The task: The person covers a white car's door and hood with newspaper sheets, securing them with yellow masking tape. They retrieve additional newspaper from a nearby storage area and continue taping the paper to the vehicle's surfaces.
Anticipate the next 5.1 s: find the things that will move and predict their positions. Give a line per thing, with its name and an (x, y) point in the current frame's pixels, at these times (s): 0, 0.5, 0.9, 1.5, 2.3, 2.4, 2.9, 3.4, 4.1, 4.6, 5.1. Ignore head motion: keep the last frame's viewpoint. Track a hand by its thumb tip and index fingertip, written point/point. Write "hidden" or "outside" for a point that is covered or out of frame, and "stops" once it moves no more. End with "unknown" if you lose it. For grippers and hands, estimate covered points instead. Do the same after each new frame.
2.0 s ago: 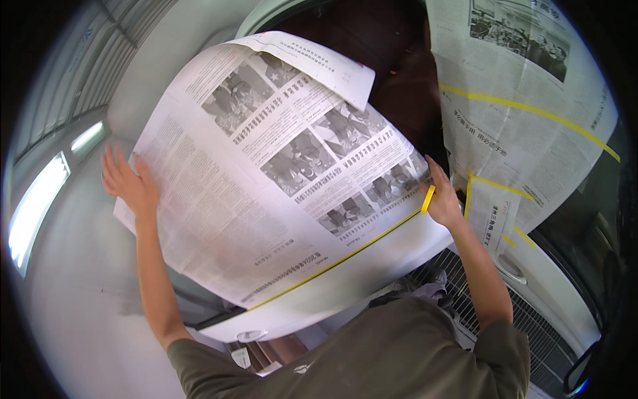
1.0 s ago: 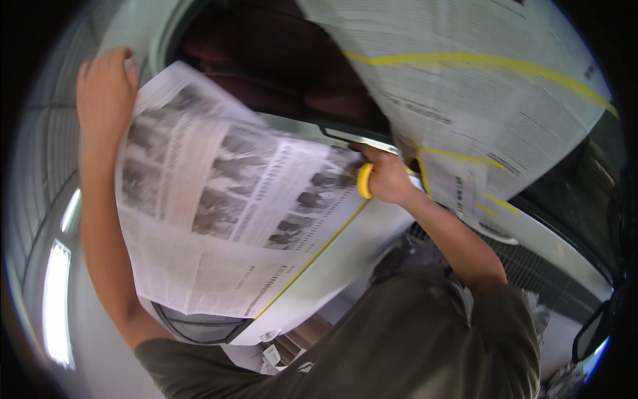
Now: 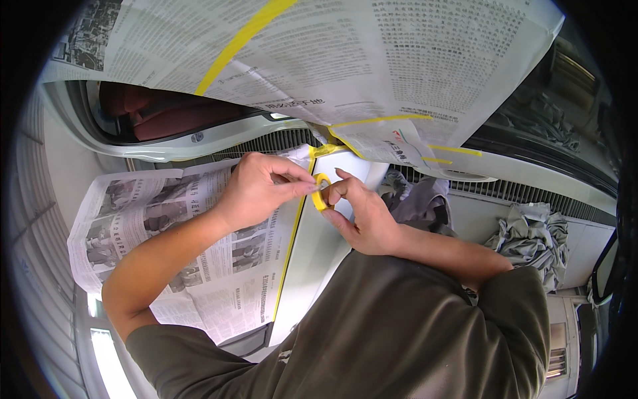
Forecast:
newspaper sheet with many photos: (199, 254) (199, 254) (199, 254) (199, 254) (199, 254) (199, 254) (209, 250) (170, 279) (167, 307) (188, 285) (156, 297)
yellow masking tape roll: (321, 193) (329, 182) (325, 192) (322, 194) (313, 199) (318, 208) (308, 202) (310, 201) hidden hidden (107, 180)
left hand: (306, 184)/(311, 174) (237, 126)/(240, 127) (251, 193)/(251, 196) (254, 190)/(254, 198) (257, 192)/(254, 205) (253, 192)/(247, 203) (296, 166)/(275, 163) (295, 210)/(299, 177) (180, 245)/(146, 232) (121, 220)/(93, 204) (128, 231)/(123, 201)
right hand: (326, 213)/(333, 199) (327, 181)/(328, 175) (321, 190)/(323, 184) (319, 192)/(322, 186) (312, 193)/(311, 188) (309, 192)/(306, 190) (297, 181)/(301, 186) (315, 211)/(297, 193) (134, 207)/(143, 189) (114, 200)/(126, 205) (105, 179)/(104, 186)

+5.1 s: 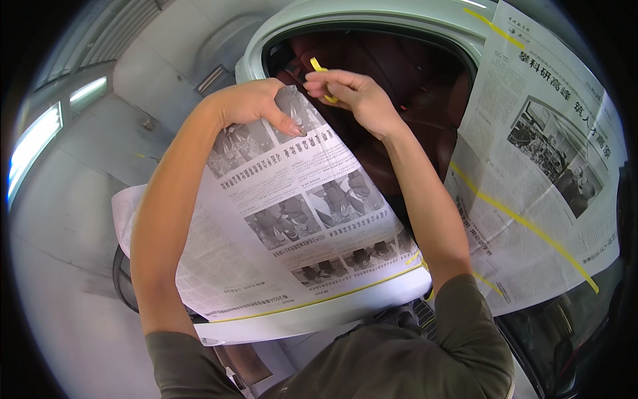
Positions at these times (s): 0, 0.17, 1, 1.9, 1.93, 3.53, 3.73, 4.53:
newspaper sheet with many photos: (254, 214) (255, 211) (255, 214) (282, 231) (277, 233) (210, 270) (218, 269) (218, 269)
yellow masking tape roll: (325, 86) (293, 71) (279, 87) (379, 198) (378, 198) (239, 310) (251, 316) outside
left hand: (296, 137)/(306, 113) (305, 115)/(304, 97) (227, 106)/(217, 123) (354, 184)/(329, 176) (355, 184)/(330, 175) (152, 264)/(141, 259) (219, 352)/(207, 347) unknown
right hand: (329, 85)/(311, 80) (303, 68)/(287, 69) (256, 84)/(248, 98) (355, 178)/(351, 188) (356, 177)/(352, 186) (239, 309)/(230, 300) (246, 311)/(237, 305) outside

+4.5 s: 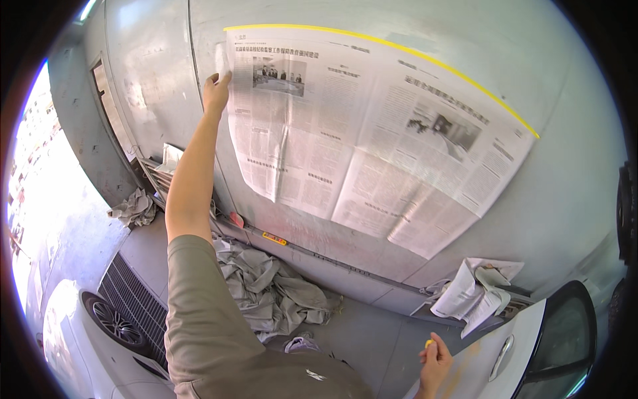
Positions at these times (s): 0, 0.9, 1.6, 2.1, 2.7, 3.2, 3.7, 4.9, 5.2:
yellow masking tape roll: (430, 347) (415, 284) hidden hidden outside outside hidden outside outside
newspaper sheet with two photos and a taped edge: (364, 140) (365, 132) (433, 148) (486, 93) (564, 356) (550, 384) (543, 385) outside outside
left hand: (230, 72)/(220, 75) (221, 30)/(221, 41) (106, 178)/(103, 170) (411, 86)/(329, 27) unknown
right hand: (435, 345)/(433, 337) (405, 280)/(408, 265) (160, 149)/(161, 134) unknown

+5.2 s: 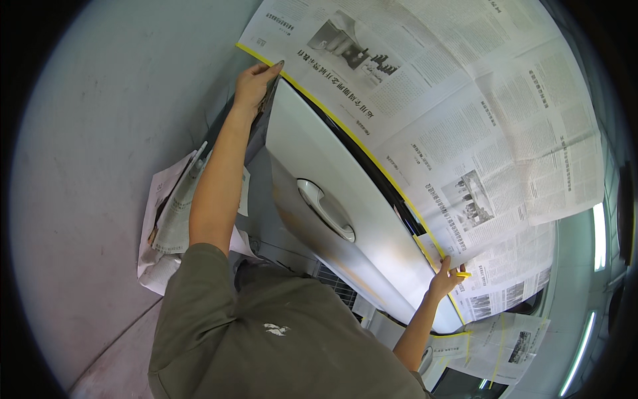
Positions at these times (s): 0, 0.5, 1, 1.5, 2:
newspaper sheet with two photos and a taped edge: (444, 125) (455, 123) (454, 115) (453, 115) (452, 110)
left hand: (281, 64)/(281, 67) (287, 63)/(282, 53) (282, 61)/(278, 50) stops
right hand: (447, 257)/(450, 258) (436, 262)/(443, 259) (436, 265)/(443, 260) (441, 270)/(447, 265) (442, 271)/(447, 267)

